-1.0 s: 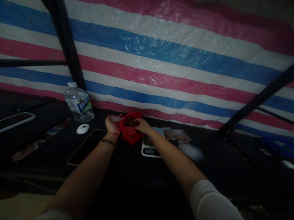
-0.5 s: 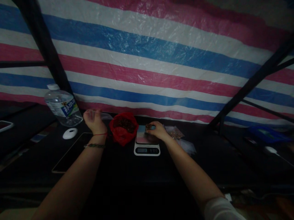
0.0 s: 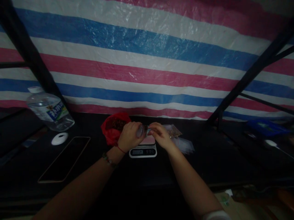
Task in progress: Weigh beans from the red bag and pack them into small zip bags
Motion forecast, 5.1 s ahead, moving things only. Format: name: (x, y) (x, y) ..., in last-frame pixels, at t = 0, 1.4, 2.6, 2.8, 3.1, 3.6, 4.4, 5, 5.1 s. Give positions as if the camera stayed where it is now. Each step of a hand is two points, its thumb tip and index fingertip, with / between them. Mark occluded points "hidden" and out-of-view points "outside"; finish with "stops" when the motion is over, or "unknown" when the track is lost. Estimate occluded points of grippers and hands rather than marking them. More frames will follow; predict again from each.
small clear zip bag: (140, 131) (142, 128) (140, 137) (138, 134) (136, 131) (137, 131) (139, 132) (136, 131) (130, 129)
left hand: (145, 133)/(144, 126) (131, 131)/(133, 120) (144, 147)/(146, 128) (143, 142)/(143, 128) (140, 136)/(138, 127) (142, 137)/(139, 127) (144, 138)/(142, 128) (140, 134)/(139, 127) (134, 130)/(134, 125)
right hand: (150, 131)/(148, 128) (144, 134)/(145, 125) (140, 140)/(138, 135) (149, 130)/(146, 130) (144, 135)/(146, 125) (145, 134)/(145, 127) (145, 133)/(144, 122) (146, 134)/(144, 126) (144, 132)/(144, 123)

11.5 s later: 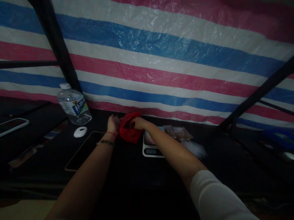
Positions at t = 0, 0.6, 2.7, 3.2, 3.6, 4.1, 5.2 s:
small clear zip bag: (116, 121) (116, 122) hidden (156, 148) (161, 137) (168, 134) (136, 117)
right hand: (132, 128)/(129, 128) (129, 132)/(124, 132) (157, 136)/(157, 128) (163, 147)/(160, 143) (171, 135)/(170, 136) (175, 134)/(174, 127) (166, 130)/(164, 127)

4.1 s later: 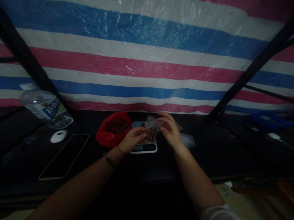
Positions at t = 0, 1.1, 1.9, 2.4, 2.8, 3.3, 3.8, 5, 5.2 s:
small clear zip bag: (151, 128) (120, 114) (130, 122) (139, 130) (138, 129) (139, 131) (139, 134) (141, 129) (141, 129)
small clear plastic cup: (144, 126) (144, 126) (147, 125) (147, 129) (148, 130) (149, 129) (148, 132) (151, 127) (151, 127)
left hand: (148, 135)/(147, 132) (122, 112)/(120, 115) (130, 118)/(132, 115) (140, 127)/(144, 126) (142, 131)/(144, 125) (142, 135)/(145, 127) (144, 141)/(145, 129) (146, 135)/(143, 127) (145, 135)/(143, 127)
right hand: (158, 128)/(156, 121) (152, 125)/(150, 122) (146, 129)/(148, 122) (146, 135)/(147, 124) (146, 136)/(146, 127) (147, 135)/(148, 126) (147, 139)/(146, 129) (149, 130)/(146, 119) (149, 129)/(146, 120)

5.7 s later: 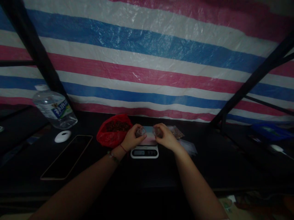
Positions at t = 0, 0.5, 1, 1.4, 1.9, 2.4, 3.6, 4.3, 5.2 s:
small clear zip bag: (140, 131) (131, 131) (141, 145) (145, 139) (144, 146) (147, 147) (150, 137) (148, 134) (147, 136)
small clear plastic cup: (158, 131) (162, 137) hidden hidden hidden hidden hidden hidden hidden
left hand: (145, 135)/(142, 129) (129, 120)/(135, 124) (145, 131)/(150, 139) (143, 131)/(147, 135) (145, 125)/(140, 129) (143, 133)/(149, 129) (147, 135)/(151, 126) (149, 140)/(148, 135) (147, 136)/(146, 129)
right hand: (158, 137)/(153, 128) (162, 142)/(159, 132) (149, 139)/(148, 137) (158, 136)/(157, 137) (150, 144)/(145, 146) (148, 142)/(144, 143) (155, 133)/(152, 135) (153, 131)/(153, 129) (149, 135)/(148, 131)

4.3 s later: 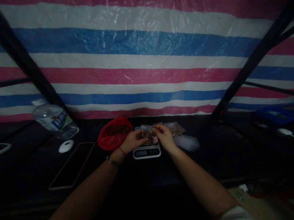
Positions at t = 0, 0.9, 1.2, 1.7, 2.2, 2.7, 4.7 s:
left hand: (149, 140)/(147, 135) (146, 136)/(145, 130) (145, 134)/(145, 132) (142, 130)/(141, 133) (145, 134)/(144, 135) (146, 135)/(145, 135) (140, 132)/(143, 131)
right hand: (152, 130)/(151, 128) (148, 135)/(147, 131) (151, 131)/(150, 131) (151, 131)/(152, 131) (149, 133)/(150, 134) (148, 135)/(148, 135) unknown

